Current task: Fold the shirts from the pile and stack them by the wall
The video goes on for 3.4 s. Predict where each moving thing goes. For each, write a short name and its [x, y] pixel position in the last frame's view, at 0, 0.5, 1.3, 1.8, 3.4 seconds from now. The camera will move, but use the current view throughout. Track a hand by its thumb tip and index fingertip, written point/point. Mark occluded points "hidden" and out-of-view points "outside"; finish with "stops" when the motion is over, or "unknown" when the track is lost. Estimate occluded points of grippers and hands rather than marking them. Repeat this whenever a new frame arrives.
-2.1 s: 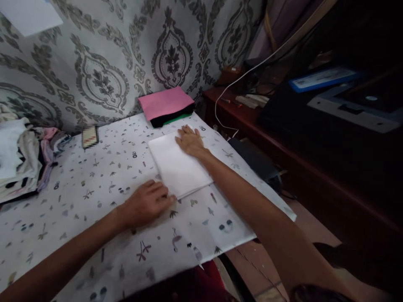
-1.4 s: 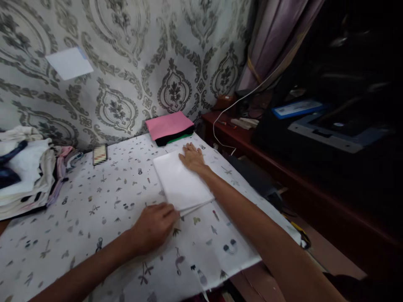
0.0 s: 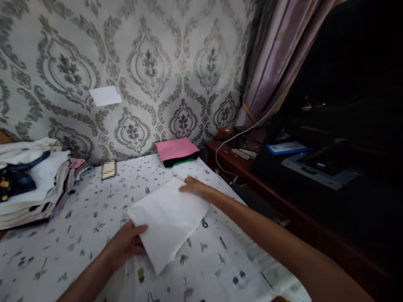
folded white shirt: [167, 220] [179, 158] [179, 148] stops
white T-shirt with small black logo: [47, 172] [47, 172] [47, 172] [47, 172] [3, 165]
left hand: [150, 223]/[147, 218] [160, 159]/[157, 149] [162, 156]/[158, 152] [88, 184]/[91, 178] outside
right hand: [181, 189]/[182, 185] [194, 144]/[193, 143] [181, 144]/[181, 140] [172, 169]/[170, 167] [147, 220]/[150, 214]

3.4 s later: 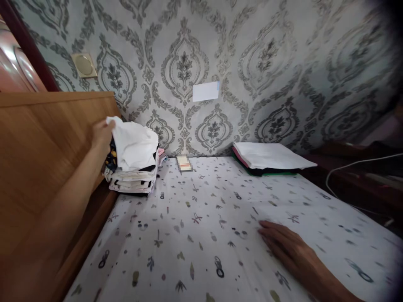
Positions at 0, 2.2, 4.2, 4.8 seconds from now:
white T-shirt with small black logo: [135, 145] [279, 273] [226, 238] [242, 254]
left hand: [120, 122]/[118, 126] [179, 183]/[173, 182] [159, 225]/[148, 221] [162, 246]/[165, 236]
right hand: [265, 239]/[256, 231] outside/[390, 202] [322, 240]/[314, 237] outside

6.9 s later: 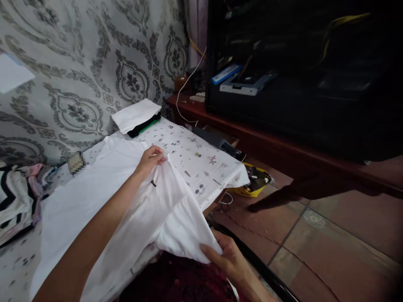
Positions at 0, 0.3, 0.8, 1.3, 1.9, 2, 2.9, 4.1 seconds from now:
white T-shirt with small black logo: [123, 214] [126, 221] [128, 220] [130, 216] [126, 217] [125, 210] [131, 201] [137, 190]
left hand: [165, 154]/[162, 154] [164, 169]/[168, 169] [166, 159]/[163, 159] [169, 156]/[167, 152] [134, 183]/[140, 176] [107, 194]/[112, 185] [76, 196]/[82, 193] [116, 137]/[115, 135]
right hand: [199, 242]/[195, 246] [198, 248]/[198, 252] [198, 207]/[198, 213] [183, 185]/[180, 186] [162, 169]/[161, 166] [162, 169]/[160, 165] [147, 144]/[147, 147] [148, 144]/[147, 145]

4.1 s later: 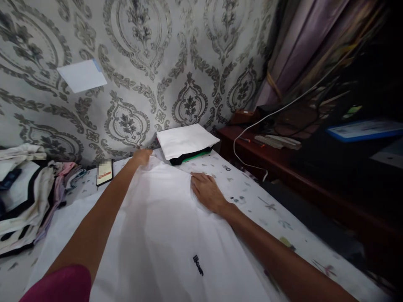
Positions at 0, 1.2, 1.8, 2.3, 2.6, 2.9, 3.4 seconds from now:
white T-shirt with small black logo: [157, 239] [150, 261] [125, 271] [132, 266] [137, 257] [135, 255] [133, 264]
left hand: [153, 156]/[151, 153] [61, 217]/[70, 214] [39, 247]/[49, 243] unknown
right hand: [193, 183]/[189, 181] [182, 184]/[180, 182] [51, 240]/[48, 232] [80, 213]/[76, 213] [104, 200]/[104, 197] [99, 205]/[98, 198] [104, 200]/[105, 190]

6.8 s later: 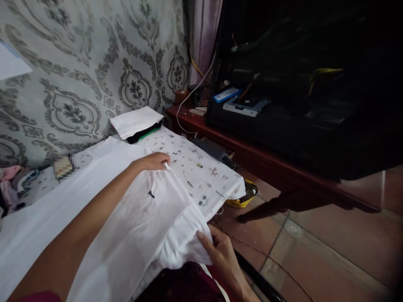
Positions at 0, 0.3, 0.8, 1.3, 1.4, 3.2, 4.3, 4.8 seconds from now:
white T-shirt with small black logo: [110, 218] [122, 218] [126, 222] [135, 205] [135, 202] [134, 226] [134, 222] [136, 228]
left hand: [164, 169]/[168, 167] [172, 162]/[172, 161] [149, 151]/[153, 149] [106, 148]/[105, 147] [109, 147]/[107, 148] [28, 244]/[39, 242] unknown
right hand: [197, 232]/[199, 238] [221, 229]/[223, 243] [208, 189]/[209, 193] [149, 148]/[149, 146] [150, 148]/[150, 147] [143, 145]/[146, 148] [146, 141]/[148, 147] [143, 138]/[146, 137]

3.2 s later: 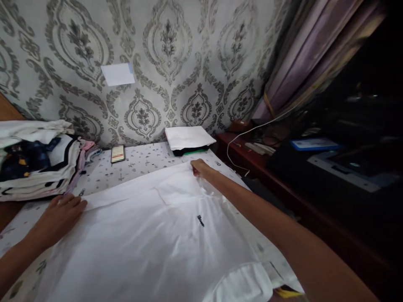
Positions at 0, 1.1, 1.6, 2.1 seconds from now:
right hand: [186, 160]/[188, 164] [191, 157]/[191, 163] [189, 153]/[192, 154] [176, 162]/[178, 158]

